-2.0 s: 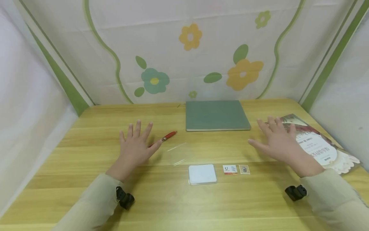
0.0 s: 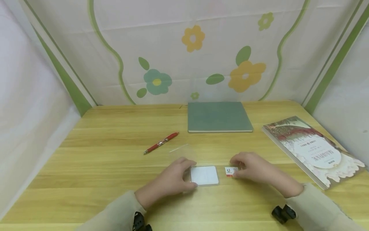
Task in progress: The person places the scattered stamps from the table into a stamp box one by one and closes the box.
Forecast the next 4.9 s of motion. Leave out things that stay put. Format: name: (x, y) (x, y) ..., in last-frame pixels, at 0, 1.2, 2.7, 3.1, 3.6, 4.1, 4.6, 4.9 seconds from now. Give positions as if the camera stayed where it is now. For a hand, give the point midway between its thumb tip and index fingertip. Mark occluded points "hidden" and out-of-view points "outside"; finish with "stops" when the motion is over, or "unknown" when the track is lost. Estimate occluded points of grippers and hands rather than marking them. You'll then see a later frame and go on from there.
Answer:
white stamp with red stripe: (232, 171) (232, 171) (231, 172) (229, 171) (225, 166) (218, 168) (211, 171) (206, 173)
right hand: (232, 171) (234, 174) (232, 170) (231, 169) (229, 165) (221, 167) (213, 169) (208, 172)

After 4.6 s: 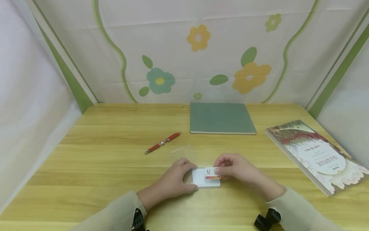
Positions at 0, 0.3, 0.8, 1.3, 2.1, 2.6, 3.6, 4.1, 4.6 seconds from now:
white stamp with red stripe: (213, 173) (208, 175) (202, 176) stops
right hand: (216, 172) (210, 174) (205, 175) (202, 176) (202, 176) (205, 172) (230, 165) (244, 165) (252, 168)

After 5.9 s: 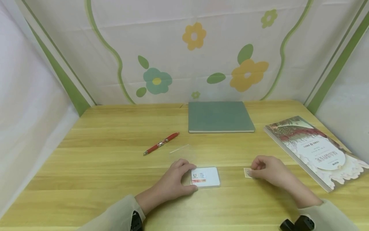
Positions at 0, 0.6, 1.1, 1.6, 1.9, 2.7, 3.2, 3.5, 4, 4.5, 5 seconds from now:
small tan stamp: (249, 173) (250, 172) (248, 172) (244, 168) (240, 166) (229, 164) (221, 167) (217, 170) (213, 176) stops
right hand: (252, 173) (252, 173) (251, 171) (247, 166) (245, 164) (234, 163) (226, 166) (221, 170) (215, 174) stops

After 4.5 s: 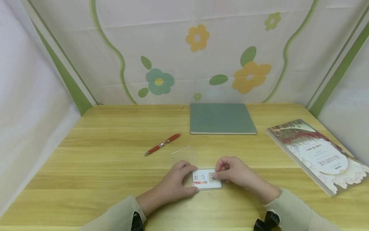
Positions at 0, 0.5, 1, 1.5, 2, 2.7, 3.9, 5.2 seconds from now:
left hand: (198, 181) (198, 181) (199, 181) (199, 181) (198, 179) (180, 161) (175, 163) (177, 163)
right hand: (216, 176) (215, 176) (215, 176) (215, 175) (217, 169) (211, 151) (191, 154) (193, 157)

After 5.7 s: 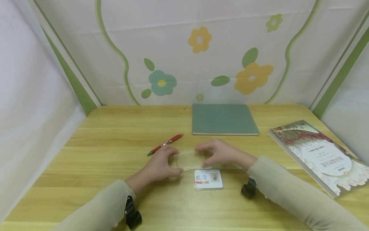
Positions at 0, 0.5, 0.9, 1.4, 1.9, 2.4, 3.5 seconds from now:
clear plastic box lid: (190, 160) (196, 161) (201, 167) (206, 176) (207, 178) (208, 179) hidden
left hand: (181, 163) (186, 164) (189, 169) (195, 177) (197, 180) (198, 182) unknown
right hand: (198, 159) (205, 160) (210, 166) (216, 175) (217, 180) (216, 181) unknown

